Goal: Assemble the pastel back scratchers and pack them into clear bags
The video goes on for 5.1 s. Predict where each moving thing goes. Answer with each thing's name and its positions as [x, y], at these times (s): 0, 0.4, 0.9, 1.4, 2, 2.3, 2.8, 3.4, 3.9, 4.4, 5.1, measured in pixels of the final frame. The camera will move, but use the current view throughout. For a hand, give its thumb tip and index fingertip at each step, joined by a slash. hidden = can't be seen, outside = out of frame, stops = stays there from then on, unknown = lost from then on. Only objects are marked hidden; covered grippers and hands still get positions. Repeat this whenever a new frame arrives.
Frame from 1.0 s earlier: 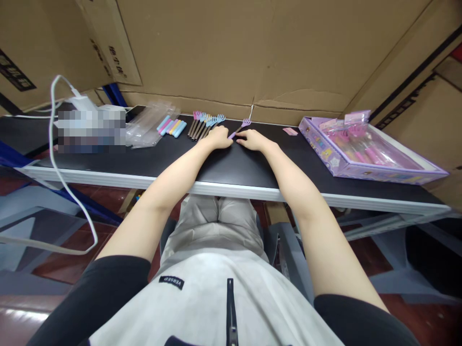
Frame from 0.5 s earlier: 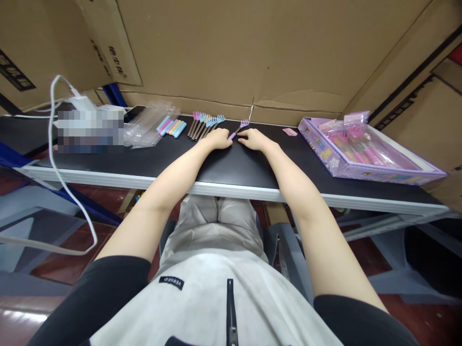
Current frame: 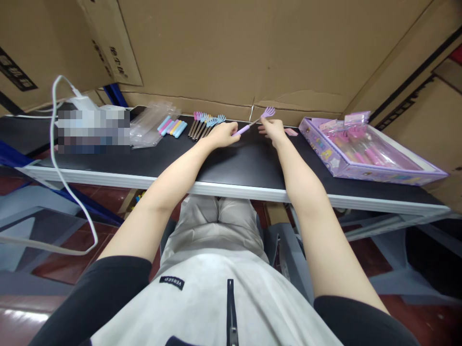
purple telescopic back scratcher: [253, 123] [255, 134] [260, 126] [250, 122] [250, 121] [250, 116] [246, 111] [238, 115] [244, 106] [242, 110] [249, 103]
left hand: [237, 137]/[235, 137] [236, 138]/[237, 136] [240, 136]/[241, 133] [235, 130]/[237, 133] [235, 131]/[234, 136] [224, 123]/[223, 128] [197, 116]/[196, 120] [220, 121]/[220, 124] [195, 109]/[193, 114] unknown
right hand: [257, 116]/[258, 122] [267, 114]/[267, 120] [274, 115]/[271, 123] [253, 104]/[257, 116] [251, 109]/[257, 117] [267, 100]/[269, 112] [291, 90]/[283, 107] [249, 97]/[250, 111] [298, 92]/[292, 104] [278, 87]/[265, 104] [312, 83]/[294, 103]

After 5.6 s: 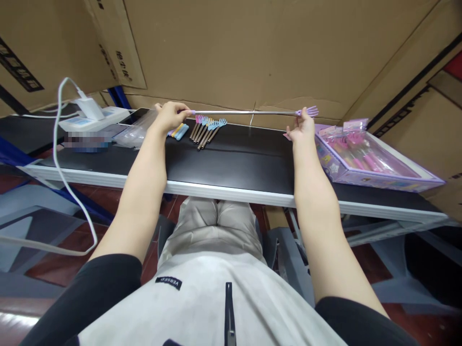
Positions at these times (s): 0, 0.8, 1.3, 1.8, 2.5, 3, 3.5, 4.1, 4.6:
purple telescopic back scratcher: [249, 112] [241, 124] [236, 133] [249, 137] [252, 140] [255, 139] [261, 139] stops
left hand: [196, 108]/[190, 118] [228, 132]/[223, 139] [235, 134]/[233, 142] [248, 137]/[245, 140] [211, 124]/[210, 128] [202, 130]/[204, 136] [202, 130]/[202, 136] [189, 113]/[174, 112] [184, 129]/[161, 124]
right hand: [305, 98]/[293, 114] [250, 102]/[251, 119] [264, 126]/[265, 126] [260, 135]/[258, 131] [244, 139]/[245, 132] [247, 143]/[245, 139] [251, 144]/[252, 138] [257, 142]/[255, 137] [256, 143]/[253, 137]

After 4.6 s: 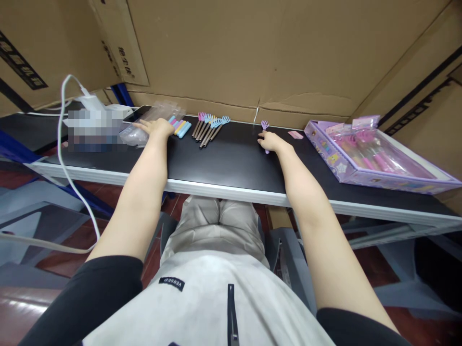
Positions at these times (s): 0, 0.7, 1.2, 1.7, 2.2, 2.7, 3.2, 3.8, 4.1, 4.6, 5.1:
clear plastic bag: [148, 128] [187, 98] [239, 113] [229, 112] [221, 130] [217, 131] [216, 133] [219, 133] [219, 135] [218, 131] [215, 132]
left hand: [186, 126]/[163, 122] [196, 118]/[192, 100] [232, 131]/[239, 118] [223, 136]/[238, 115] [218, 128]/[230, 120] [215, 132]/[225, 124] [214, 138]/[222, 131] [216, 143]/[219, 135] [217, 135]/[224, 132] [214, 133]/[222, 127] [220, 140]/[225, 123]
right hand: [259, 141]/[257, 135] [246, 133]/[244, 123] [228, 127]/[224, 121] [232, 130]/[229, 118] [232, 134]/[231, 125] [233, 137]/[234, 127] [230, 139]/[228, 125] [235, 132]/[232, 131] [237, 135]/[234, 130] [240, 130]/[244, 132] [232, 133]/[238, 135]

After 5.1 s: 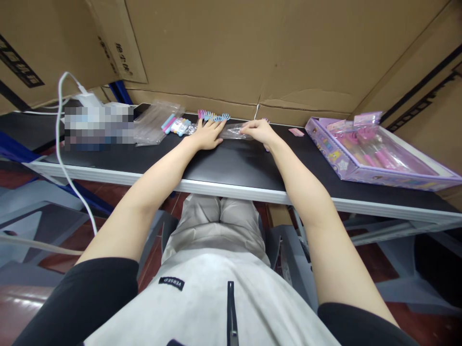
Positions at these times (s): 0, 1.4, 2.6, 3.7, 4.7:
purple telescopic back scratcher: [266, 136] [266, 136] [266, 136] [269, 131] [267, 125]
clear plastic bag: [215, 130] [215, 123] [211, 125] [207, 126] [205, 127]
left hand: [220, 138]/[225, 121] [201, 130]/[207, 116] [211, 131]/[214, 126] [208, 131]/[208, 130] [206, 132]/[207, 131]
right hand: [232, 131]/[238, 133] [244, 122]/[247, 126] [245, 116]/[248, 125] [281, 141]/[287, 135] [283, 124]/[282, 123]

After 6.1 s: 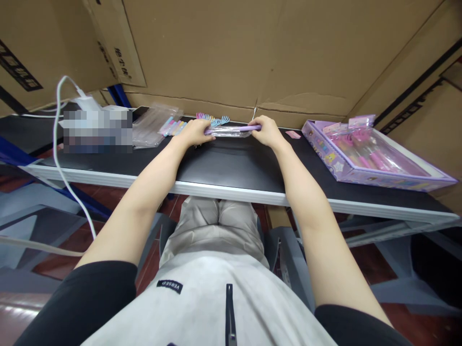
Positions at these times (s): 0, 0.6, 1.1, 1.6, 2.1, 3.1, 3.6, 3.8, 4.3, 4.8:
purple telescopic back scratcher: [232, 130] [231, 131] [226, 134] [220, 134] [221, 133] [221, 132] [223, 138] stops
clear plastic bag: [209, 131] [212, 130] [212, 131] [211, 132] [211, 131] [212, 131] [216, 135] [218, 137] stops
left hand: [211, 138]/[209, 134] [209, 135]/[209, 133] [208, 136]/[211, 135] [209, 136]/[211, 135] [207, 135]/[211, 133] [208, 135]/[211, 134] [214, 140]/[218, 138] [217, 141]/[222, 140] stops
right hand: [249, 133]/[244, 128] [251, 136]/[250, 132] [247, 132]/[248, 132] [241, 131]/[245, 128] [244, 132]/[250, 134] [242, 130]/[248, 135] [235, 136]/[242, 137] [233, 141]/[239, 141] [229, 146]/[239, 146] [230, 144]/[240, 142]

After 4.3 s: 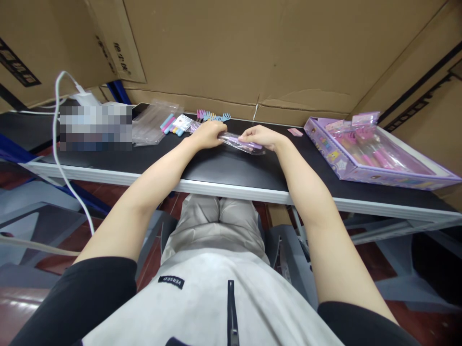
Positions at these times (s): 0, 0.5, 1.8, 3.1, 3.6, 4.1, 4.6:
purple telescopic back scratcher: [227, 138] [227, 137] [248, 130] [239, 137] stops
clear plastic bag: [222, 136] [222, 135] [247, 127] [243, 134] [238, 135] stops
left hand: [220, 140]/[225, 137] [220, 138]/[226, 135] [220, 133]/[227, 124] [228, 142]/[238, 143] [227, 143]/[230, 142] [218, 140]/[226, 138] [227, 145]/[228, 139]
right hand: [231, 143]/[241, 143] [232, 141]/[241, 140] [253, 130]/[251, 127] [252, 144]/[247, 139] [249, 144]/[243, 140] [256, 138]/[250, 138] [257, 135]/[250, 134]

